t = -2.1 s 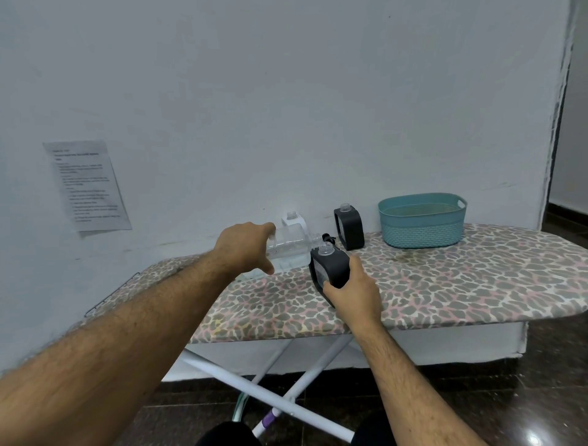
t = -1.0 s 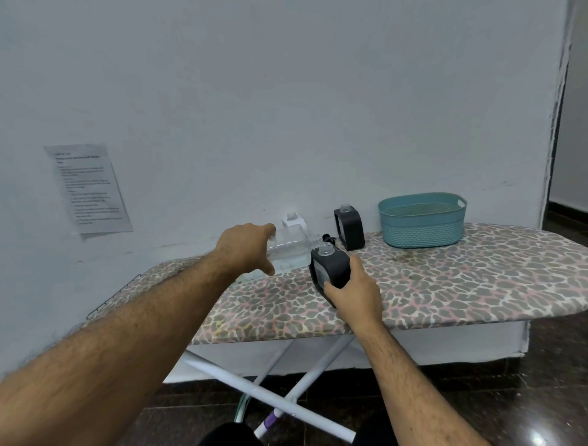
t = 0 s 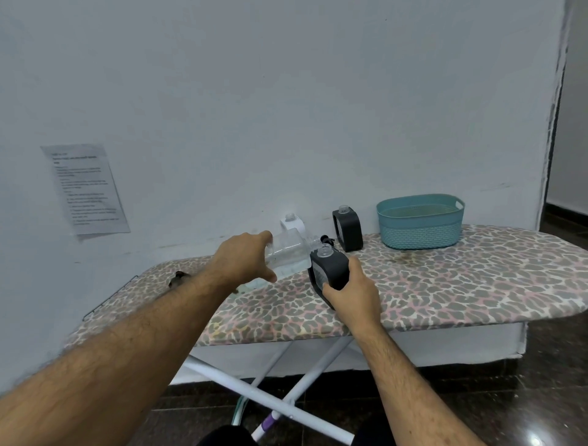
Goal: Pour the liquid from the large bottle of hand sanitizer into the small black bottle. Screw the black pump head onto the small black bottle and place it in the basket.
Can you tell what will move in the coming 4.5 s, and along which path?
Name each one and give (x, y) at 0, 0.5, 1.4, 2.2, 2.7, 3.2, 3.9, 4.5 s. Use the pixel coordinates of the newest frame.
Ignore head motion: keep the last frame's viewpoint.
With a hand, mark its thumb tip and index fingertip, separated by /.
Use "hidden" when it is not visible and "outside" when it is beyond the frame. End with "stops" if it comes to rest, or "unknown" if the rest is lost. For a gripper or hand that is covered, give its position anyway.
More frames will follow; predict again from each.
large clear sanitizer bottle: (277, 257) (272, 262) (218, 262) (187, 271) (181, 267) stops
small black square bottle: (328, 272) (327, 273) (310, 273) (277, 275) (278, 276) (273, 280) (221, 294) (220, 292)
left hand: (279, 278)/(269, 241) (284, 272)/(265, 248) (225, 261)/(209, 253) (197, 269)/(173, 261) (185, 269)/(164, 259) (241, 287)/(231, 270) (221, 295)/(203, 278) (219, 297)/(207, 278)
right hand: (324, 281)/(340, 260) (325, 282)/(339, 259) (307, 280)/(317, 262) (277, 284)/(284, 264) (274, 284)/(292, 262) (279, 285)/(285, 261) (241, 276)/(239, 257) (230, 243)/(233, 240)

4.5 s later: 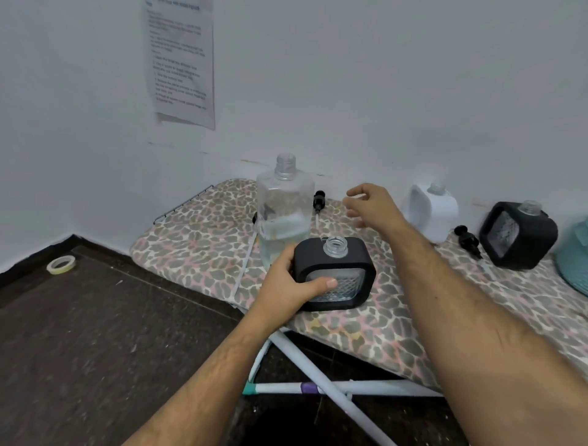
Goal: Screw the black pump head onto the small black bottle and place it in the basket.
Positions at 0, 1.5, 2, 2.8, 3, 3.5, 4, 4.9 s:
black pump head: (319, 201) (342, 186) (355, 155) (337, 227) (339, 234) stops
right hand: (344, 199)/(347, 195) (339, 185)/(344, 179) (350, 161)/(368, 154) (334, 240)/(340, 208) (332, 248)/(328, 231) (327, 239)/(347, 195) (330, 238)/(347, 191) (338, 243)/(360, 195)

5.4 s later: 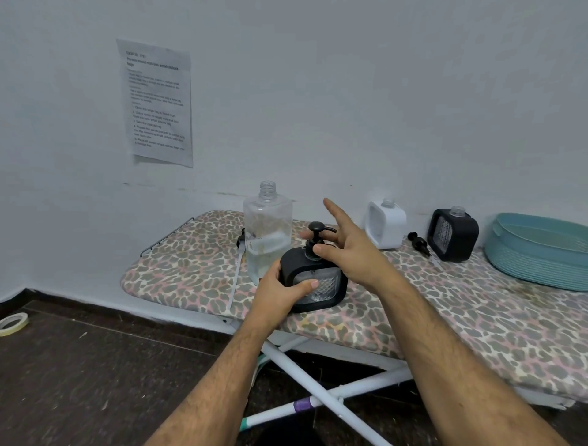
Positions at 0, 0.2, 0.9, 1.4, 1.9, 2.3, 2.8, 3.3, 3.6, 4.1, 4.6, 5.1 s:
small black square bottle: (313, 280) (314, 279) (314, 280) (314, 280) (311, 279) (315, 279) (312, 279) (309, 279) (311, 280) (317, 279) (381, 274) (479, 269)
black pump head: (315, 240) (317, 240) (318, 240) (317, 240) (315, 238) (316, 239) (315, 238) (315, 239) (316, 238) (319, 239) (385, 226) (494, 222)
left hand: (320, 283)/(303, 259) (320, 284)/(303, 259) (318, 282)/(302, 258) (318, 283)/(302, 259) (318, 282)/(303, 259) (320, 283)/(302, 260) (317, 281)/(302, 259) (318, 280)/(302, 261) (317, 281)/(302, 258) (319, 279)/(308, 256) (387, 271)/(368, 243) (479, 259)/(468, 236)
right hand: (314, 248)/(325, 201) (315, 250)/(323, 205) (312, 250)/(314, 220) (314, 253)/(313, 218) (302, 249)/(314, 229) (313, 251)/(303, 242) (310, 249)/(311, 242) (308, 243)/(317, 231) (308, 250)/(311, 239) (338, 280)/(336, 250) (409, 272)/(406, 241) (508, 272)/(511, 249)

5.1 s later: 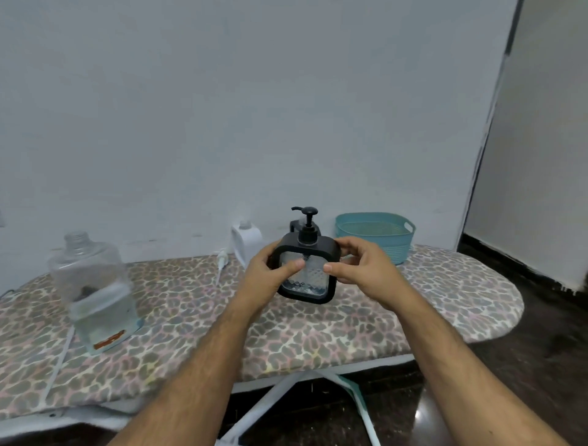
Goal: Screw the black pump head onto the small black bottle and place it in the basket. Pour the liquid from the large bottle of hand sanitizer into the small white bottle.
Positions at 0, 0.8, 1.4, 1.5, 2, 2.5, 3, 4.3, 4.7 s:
small black square bottle: (306, 269) (394, 207) (388, 221) stops
black pump head: (309, 226) (400, 176) (385, 197) (383, 198) (391, 205) stops
left hand: (303, 261)/(297, 242) (357, 232)/(354, 216) (356, 229)/(357, 227) (355, 229)/(357, 228) (355, 229)/(358, 230) (355, 229)/(357, 230) (356, 228)/(357, 228) (219, 276)/(201, 255) (223, 283)/(205, 272)
right hand: (324, 266)/(325, 246) (394, 200)/(412, 198) (378, 216)/(397, 214) (378, 217)/(396, 214) (380, 230)/(405, 220) (382, 230)/(404, 223) (383, 221)/(405, 223) (248, 243)/(274, 224) (246, 247)/(265, 237)

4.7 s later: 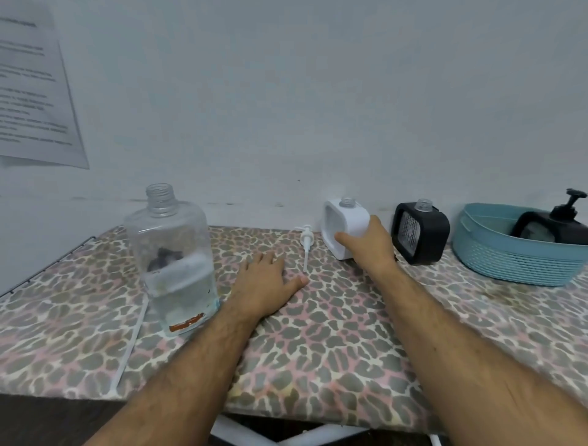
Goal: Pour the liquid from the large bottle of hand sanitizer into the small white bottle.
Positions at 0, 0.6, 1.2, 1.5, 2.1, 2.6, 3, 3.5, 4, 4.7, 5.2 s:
large clear sanitizer bottle: (175, 262) (175, 262) (175, 262) (169, 263) (196, 273) (262, 275) (301, 293) (310, 297) (319, 295) (334, 291) (339, 286)
small white square bottle: (345, 228) (356, 294) (346, 313) (344, 310) (346, 313) (390, 316) (400, 319) (411, 319) (413, 319) (422, 321) (423, 322)
left hand: (306, 275)/(281, 256) (295, 325)/(272, 287) (174, 301)/(104, 269) (196, 289)/(142, 255) (223, 301)/(183, 277) (273, 320)/(236, 275) (301, 331)/(274, 262) (307, 333)/(284, 263) (313, 326)/(300, 257) (327, 321)/(318, 251) (325, 314)/(325, 245)
right hand: (338, 234)/(360, 223) (359, 310)/(376, 273) (345, 333)/(373, 304) (335, 333)/(368, 304) (333, 341)/(366, 309) (388, 340)/(413, 300) (400, 353)/(427, 312) (410, 349)/(436, 311) (410, 348)/(438, 306) (416, 351)/(446, 307) (418, 351)/(448, 308)

